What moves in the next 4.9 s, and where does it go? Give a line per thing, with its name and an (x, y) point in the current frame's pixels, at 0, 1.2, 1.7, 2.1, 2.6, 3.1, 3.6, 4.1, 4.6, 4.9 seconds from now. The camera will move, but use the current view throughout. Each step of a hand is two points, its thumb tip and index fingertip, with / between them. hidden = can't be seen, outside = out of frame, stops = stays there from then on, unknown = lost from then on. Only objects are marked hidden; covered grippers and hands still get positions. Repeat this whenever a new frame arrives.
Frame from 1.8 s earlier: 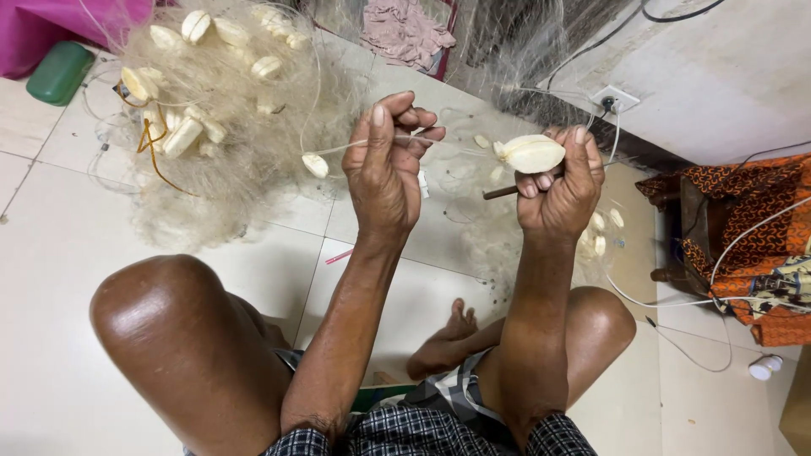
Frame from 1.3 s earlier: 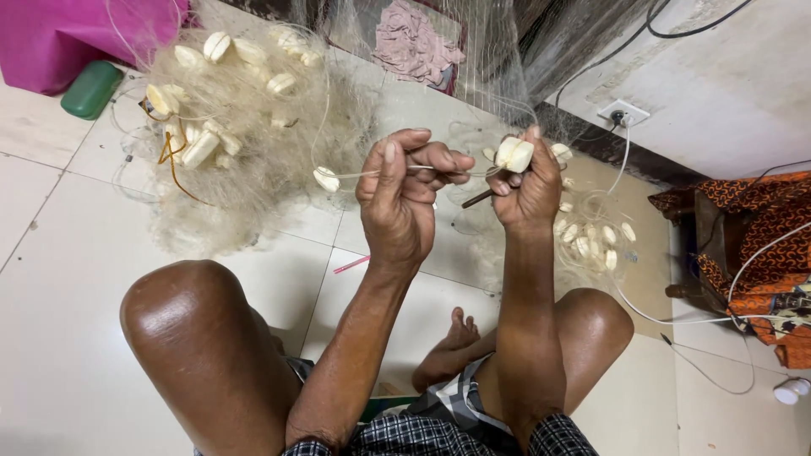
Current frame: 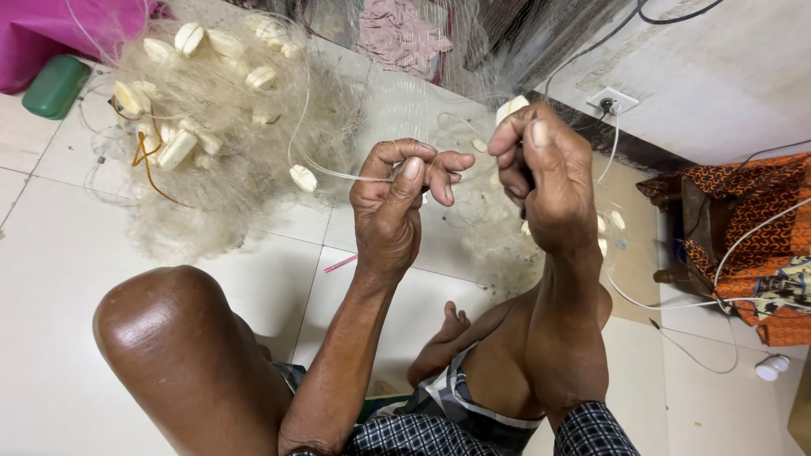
small knife with dark handle: hidden hidden hidden hidden hidden (490, 213) (469, 208) (499, 167) (494, 205) (462, 152)
fishing net line with white floats: (412, 177) (410, 176) (403, 162) (395, 172) (412, 190) (415, 185) (419, 182) (415, 179) (419, 177) (426, 175)
left hand: (412, 162)/(428, 156) (398, 160)/(408, 154) (392, 160)/(401, 151) (377, 161)/(384, 159) (414, 168)/(417, 156) (425, 171)/(432, 158) (434, 169)/(437, 159) (428, 166)/(435, 153) (431, 168)/(438, 154) (439, 165)/(437, 151)
right hand: (537, 126)/(493, 145) (476, 139)/(483, 141) (495, 126)/(503, 131) (484, 132)/(489, 132) (481, 127)/(488, 130) (477, 150)/(464, 150) (443, 153)/(447, 145) (458, 149)/(462, 152) (517, 128)/(483, 152) (470, 152)/(457, 177)

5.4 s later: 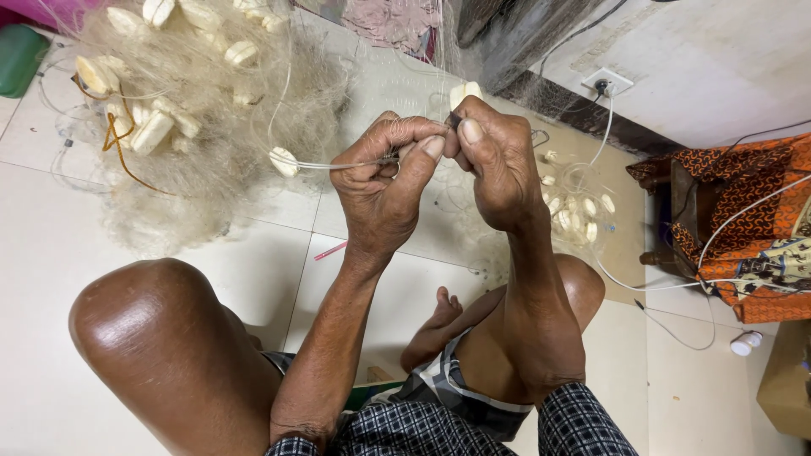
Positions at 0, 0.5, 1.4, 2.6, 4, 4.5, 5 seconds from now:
small knife with dark handle: (455, 122) (453, 131) hidden (374, 283) stops
pink netting needle: (337, 248) (337, 248) (337, 248) hidden (429, 222) (423, 156) (416, 151)
fishing net line with white floats: (424, 152) (427, 153) (425, 154) (337, 148) (346, 149) stops
left hand: (441, 140)/(439, 130) (442, 140)/(444, 132) (438, 142)/(436, 136) (337, 130)/(346, 118) (351, 123)/(357, 114) (346, 119)/(356, 116) (352, 122)/(364, 120)
right hand: (463, 123)/(441, 151) (465, 121)/(451, 160) (453, 152)/(458, 194) (343, 251)/(344, 244) (430, 241)/(428, 241) (445, 165)/(449, 153) (441, 162)/(446, 155)

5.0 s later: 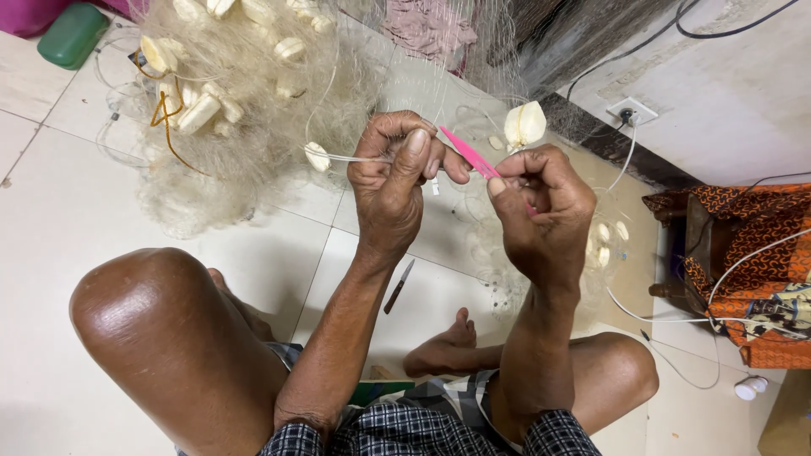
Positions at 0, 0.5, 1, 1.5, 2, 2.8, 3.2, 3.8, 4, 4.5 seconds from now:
pink netting needle: (487, 170) (462, 146) (451, 143) (531, 72) (659, 15) (605, 136) (528, 150) (552, 172) (593, 166) (669, 135)
fishing net line with white floats: (412, 160) (422, 167) (428, 160) (429, 164) (420, 161) stops
left hand: (419, 134)/(430, 132) (442, 144)/(447, 128) (447, 149)/(449, 142) (448, 159)/(460, 134) (437, 152)/(456, 136) (433, 159)/(452, 141) (431, 161)/(451, 140) (437, 151)/(441, 140) stops
right hand: (496, 179)/(501, 172) (527, 172)/(492, 139) (536, 147)/(550, 133) (544, 36)/(550, 47) (626, 37)/(598, 23) (545, 148)/(545, 110) (477, 153)/(489, 172) (490, 178)/(495, 167) (520, 185)/(514, 162) (600, 111)/(586, 118)

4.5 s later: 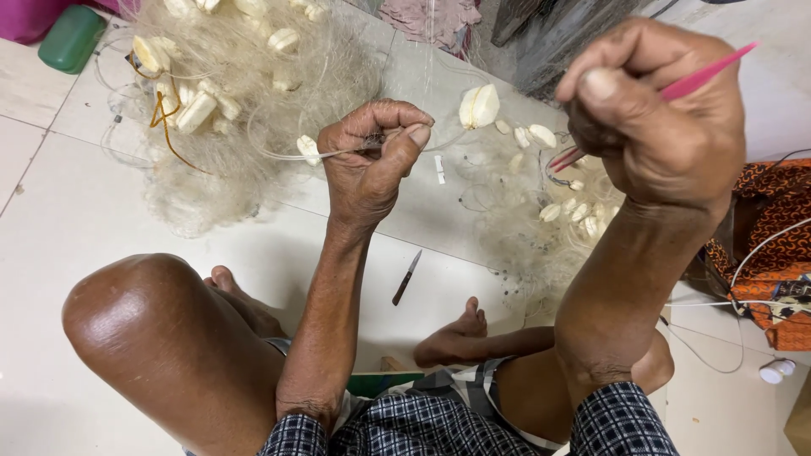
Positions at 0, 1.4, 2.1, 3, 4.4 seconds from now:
pink netting needle: (656, 101) (303, 337) (446, 203) (523, 124) (458, 133)
fishing net line with white floats: (405, 144) (389, 153) (369, 159) (376, 158) (384, 158)
left hand: (419, 135)/(422, 124) (405, 139)/(405, 131) (380, 137)/(382, 124) (396, 139)/(395, 127) (408, 149)/(412, 142)
right hand: (590, 81)/(575, 90) (253, 326)/(229, 277) (457, 191)/(451, 214) (487, 134)/(468, 120) (409, 167)/(450, 138)

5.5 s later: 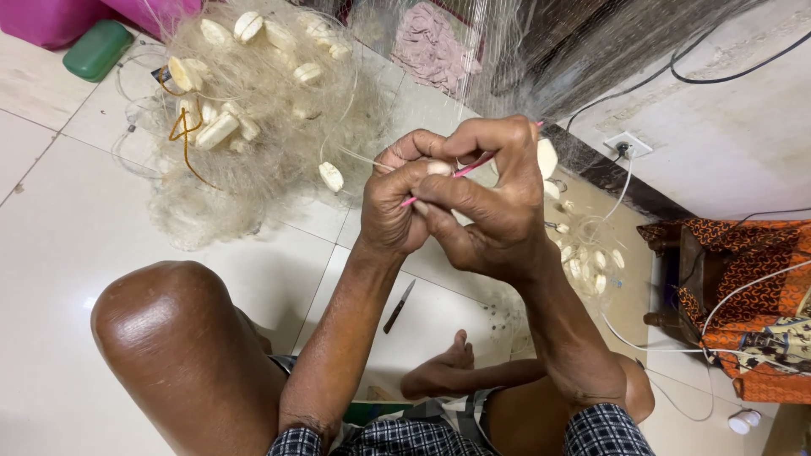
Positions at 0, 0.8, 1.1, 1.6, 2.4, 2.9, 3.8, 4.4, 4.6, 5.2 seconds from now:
pink netting needle: (469, 167) (553, 322) (483, 297) (549, 378) (698, 189) (733, 149) (531, 173) (530, 167) (526, 162) (509, 153)
fishing net line with white floats: (416, 175) (424, 175) (419, 169) (417, 165) (419, 172) (412, 174) (425, 180) (434, 189) stops
left hand: (435, 166)/(445, 159) (448, 167)/(452, 161) (440, 160)/(442, 150) (440, 158)/(443, 148) (443, 165)/(448, 159) (438, 170)/(443, 165) (442, 171)/(446, 168) (451, 178)/(461, 173) (452, 171)/(460, 167) (451, 166)/(457, 164)
right hand: (427, 194)/(417, 192) (548, 333)/(570, 322) (448, 285)/(451, 254) (514, 383)/(500, 358) (784, 226)/outside (783, 64)/(748, 68) (462, 175)/(465, 153) (478, 160)/(482, 163) (479, 156)/(481, 161) (472, 150)/(476, 154)

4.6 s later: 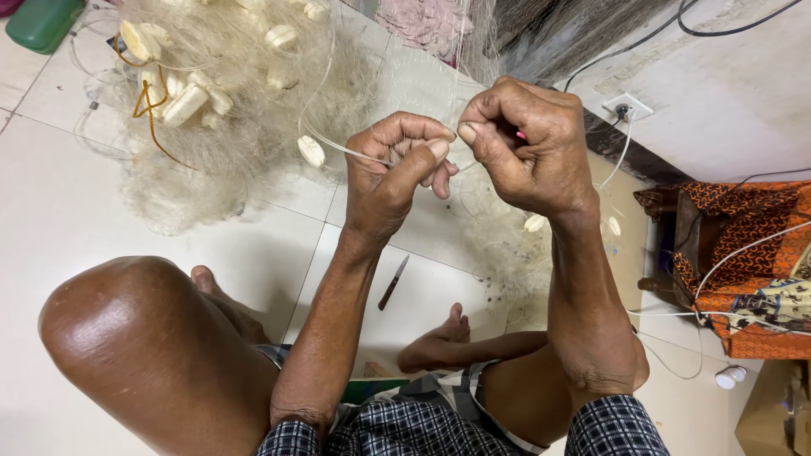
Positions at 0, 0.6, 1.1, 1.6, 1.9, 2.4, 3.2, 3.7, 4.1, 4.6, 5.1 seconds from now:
pink netting needle: (521, 136) (502, 125) (532, 141) (508, 137) (507, 139) (513, 148) hidden hidden (532, 139) (512, 136) (489, 140)
fishing net line with white floats: (421, 167) (420, 161) (411, 161) (410, 161) (409, 162) (409, 161) (403, 159) stops
left hand: (439, 148)/(448, 143) (438, 142)/(444, 140) (430, 144)/(438, 140) (428, 148)/(439, 141) (430, 147)/(439, 141) (428, 142)/(435, 136) (420, 128)/(438, 125) (411, 127)/(431, 127) (414, 126)/(433, 124) (413, 126)/(433, 126) (413, 129)/(432, 131)
right hand: (468, 130)/(471, 136) (461, 124)/(465, 128) (482, 162)/(481, 167) (469, 117)/(459, 124) (468, 115)/(458, 122) (476, 119)/(468, 127) (483, 233)/(464, 194) (563, 150)/(513, 143) (476, 129)/(487, 132) (466, 133)/(475, 133) (468, 140)/(472, 137)

